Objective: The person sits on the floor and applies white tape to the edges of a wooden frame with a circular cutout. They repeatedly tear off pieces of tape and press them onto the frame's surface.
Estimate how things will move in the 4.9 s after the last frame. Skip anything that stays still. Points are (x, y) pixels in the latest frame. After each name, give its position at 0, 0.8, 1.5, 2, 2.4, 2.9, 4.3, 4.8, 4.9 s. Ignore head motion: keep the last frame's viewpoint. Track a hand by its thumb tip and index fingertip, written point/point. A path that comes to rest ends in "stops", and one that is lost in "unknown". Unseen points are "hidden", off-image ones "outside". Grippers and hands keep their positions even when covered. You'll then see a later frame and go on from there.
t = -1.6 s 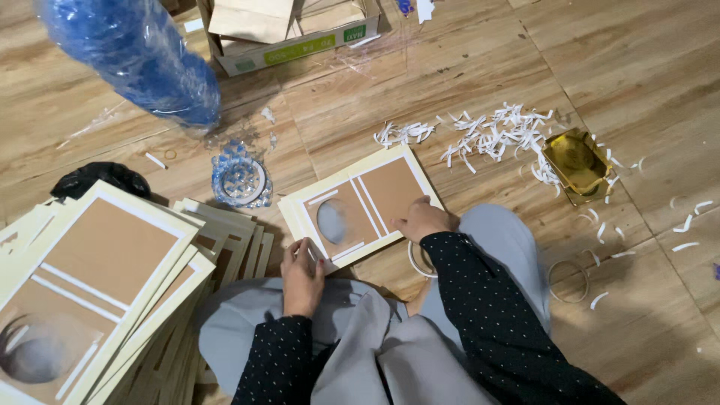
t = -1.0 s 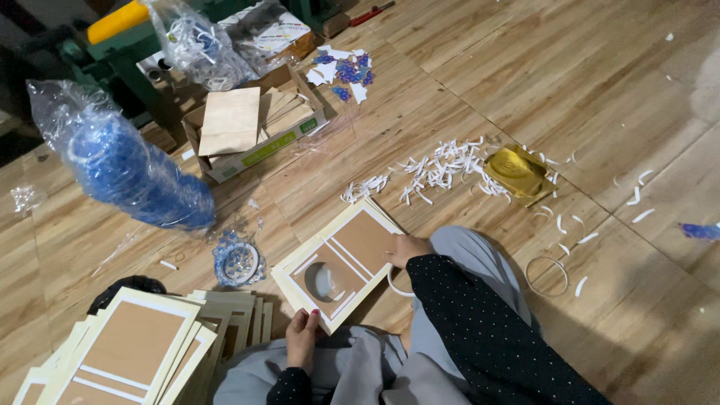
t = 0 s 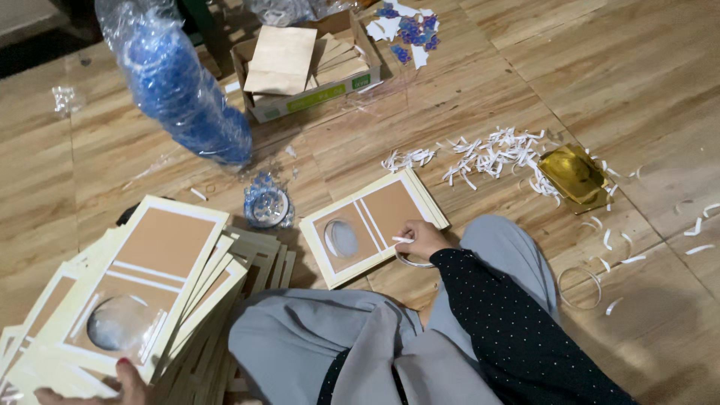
roll of white tape: (414, 252) (368, 285) (356, 288) (358, 289) (372, 286) (390, 283) (391, 276) stops
left hand: (109, 370)/(79, 348) (333, 284)/(319, 273) (330, 283)/(320, 276) (332, 270)/(308, 254) stops
right hand: (396, 249)/(400, 237) (349, 269)/(349, 264) (345, 269)/(344, 266) (347, 269)/(346, 265) (340, 268)/(338, 259) (372, 268)/(374, 266) (373, 263)/(374, 258) stops

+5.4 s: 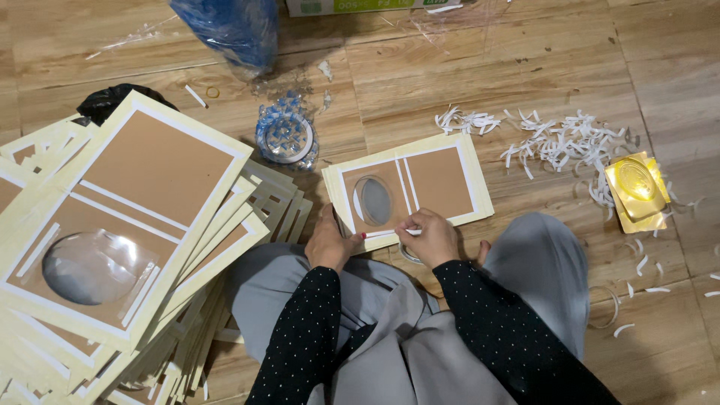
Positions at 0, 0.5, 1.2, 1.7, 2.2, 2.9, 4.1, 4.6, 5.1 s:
roll of white tape: (412, 252) (412, 252) (411, 252) (416, 256) (396, 259) (410, 262) (467, 220) (447, 342) (449, 318)
left hand: (362, 234)/(330, 205) (363, 236)/(332, 207) (366, 237)/(334, 207) (365, 238)/(332, 208) (358, 236)/(329, 206) (357, 239)/(328, 205) (380, 258)/(392, 233) (386, 266)/(389, 246) (391, 291)/(390, 287)
right hand: (400, 233)/(403, 229) (397, 249)/(399, 245) (400, 234)/(405, 230) (401, 236)/(403, 231) (390, 248)/(395, 245) (393, 236)/(400, 233) (419, 211)/(415, 208) (409, 279)/(414, 285) (436, 303)/(427, 274)

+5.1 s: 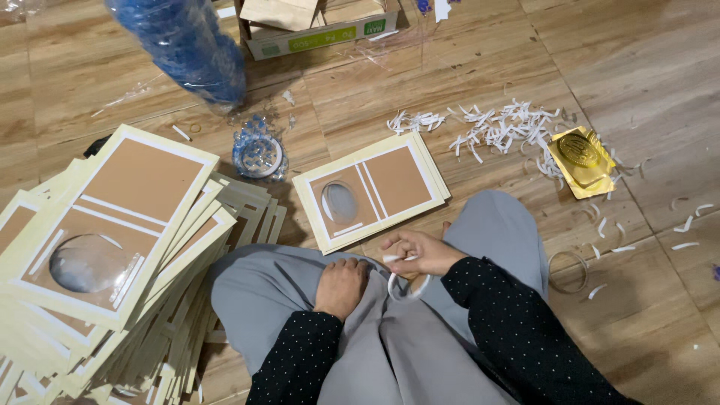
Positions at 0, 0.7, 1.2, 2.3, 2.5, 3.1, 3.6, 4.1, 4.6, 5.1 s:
roll of white tape: (408, 282) (393, 237) (350, 192) (368, 183) (371, 181) (363, 172) (370, 186) (365, 186) (399, 209) (438, 235)
left hand: (363, 274)/(363, 271) (363, 275)/(365, 270) (296, 199)/(295, 194) (316, 185)/(299, 194) (316, 186)/(299, 192) (315, 185)/(297, 192) (314, 185)/(298, 191) (322, 182)/(324, 168) (332, 189)/(338, 169) (323, 229)/(311, 220)
right hand: (393, 269)/(385, 247) (374, 219)/(373, 219) (326, 177)/(329, 181) (327, 176)/(333, 178) (328, 178)/(331, 173) (341, 166)/(343, 164) (350, 174)/(353, 172) (348, 170)/(351, 171) (355, 146)/(367, 145) (413, 187)/(442, 195)

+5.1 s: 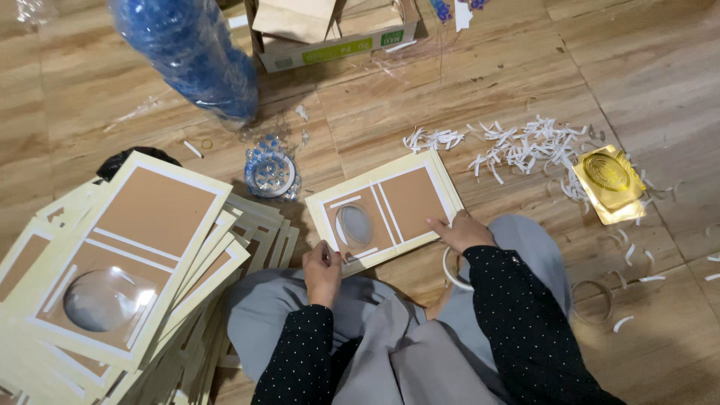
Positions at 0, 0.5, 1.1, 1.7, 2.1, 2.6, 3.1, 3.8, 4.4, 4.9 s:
roll of white tape: (458, 268) (458, 262) (459, 262) (471, 233) (440, 249) (433, 261) (403, 274) (386, 280) (404, 273) (408, 266)
cream and brown frame with oval cutout: (385, 211) (386, 212) (385, 214) (302, 179) (98, 275) (111, 275) stops
left hand: (337, 254)/(324, 243) (338, 244)/(322, 242) (347, 241)/(343, 248) (228, 217)/(234, 213) (44, 364)/(1, 400) (353, 289)/(328, 244) (354, 278)/(330, 237) (351, 273)/(329, 236) (353, 262)/(328, 237) (352, 262)/(328, 237)
right hand: (432, 217)/(462, 222) (433, 227)/(457, 223) (429, 233)/(454, 219) (481, 207)/(471, 194) (425, 237)/(424, 227) (421, 234)/(421, 236) (389, 260)/(388, 255) (369, 259)/(372, 256) (382, 259)/(388, 252) (391, 252)/(391, 247)

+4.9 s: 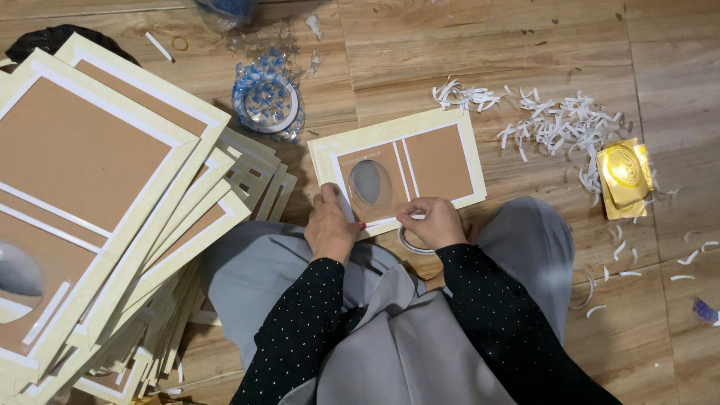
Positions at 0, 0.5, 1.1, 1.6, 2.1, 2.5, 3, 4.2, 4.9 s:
roll of white tape: (417, 239) (413, 244) (410, 243) (434, 236) (422, 221) (387, 191) (377, 183) hidden (398, 187)
left hand: (359, 227)/(335, 194) (359, 228)/(336, 195) (380, 241)/(391, 218) (379, 243)/(394, 219) (375, 229)/(368, 202) (330, 166)/(316, 156) (327, 161)/(318, 154) (337, 159)/(315, 151) (337, 160)/(313, 152)
right hand: (401, 220)/(401, 213) (399, 216)/(404, 212) (399, 215)/(404, 215) (415, 189)/(428, 177) (407, 203)/(408, 194) (365, 175)/(366, 168) (356, 160)/(358, 160) (346, 163)/(355, 159) (379, 161)/(385, 157)

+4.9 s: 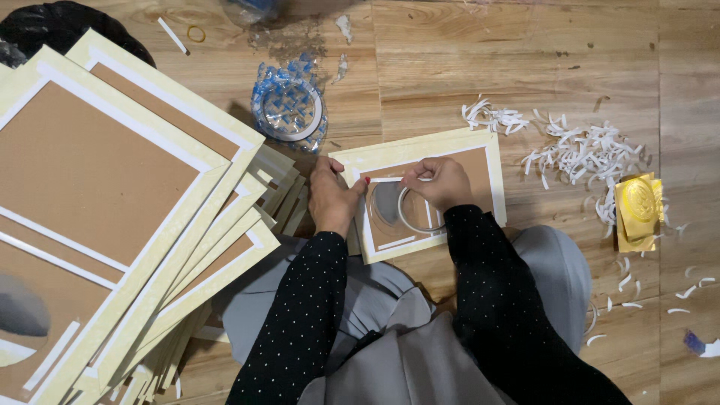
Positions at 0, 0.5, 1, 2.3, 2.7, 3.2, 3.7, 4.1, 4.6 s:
roll of white tape: (422, 209) (423, 201) (423, 199) (491, 285) (507, 288) (442, 278) (419, 262) (414, 264) (413, 264)
cream and brown frame with oval cutout: (425, 194) (425, 194) (425, 194) (424, 190) (237, 112) (32, 249) (43, 234) stops
left hand: (366, 181)/(340, 169) (366, 180)/(340, 169) (362, 181)/(352, 161) (382, 237)/(372, 234) (178, 315)/(175, 291) outside (367, 243)/(367, 237) stops
right hand: (405, 181)/(411, 177) (411, 172)/(412, 169) (414, 169)/(412, 169) (472, 240)/(491, 234) (492, 257)/(494, 249) (419, 261)/(419, 257) (399, 243)/(402, 235) stops

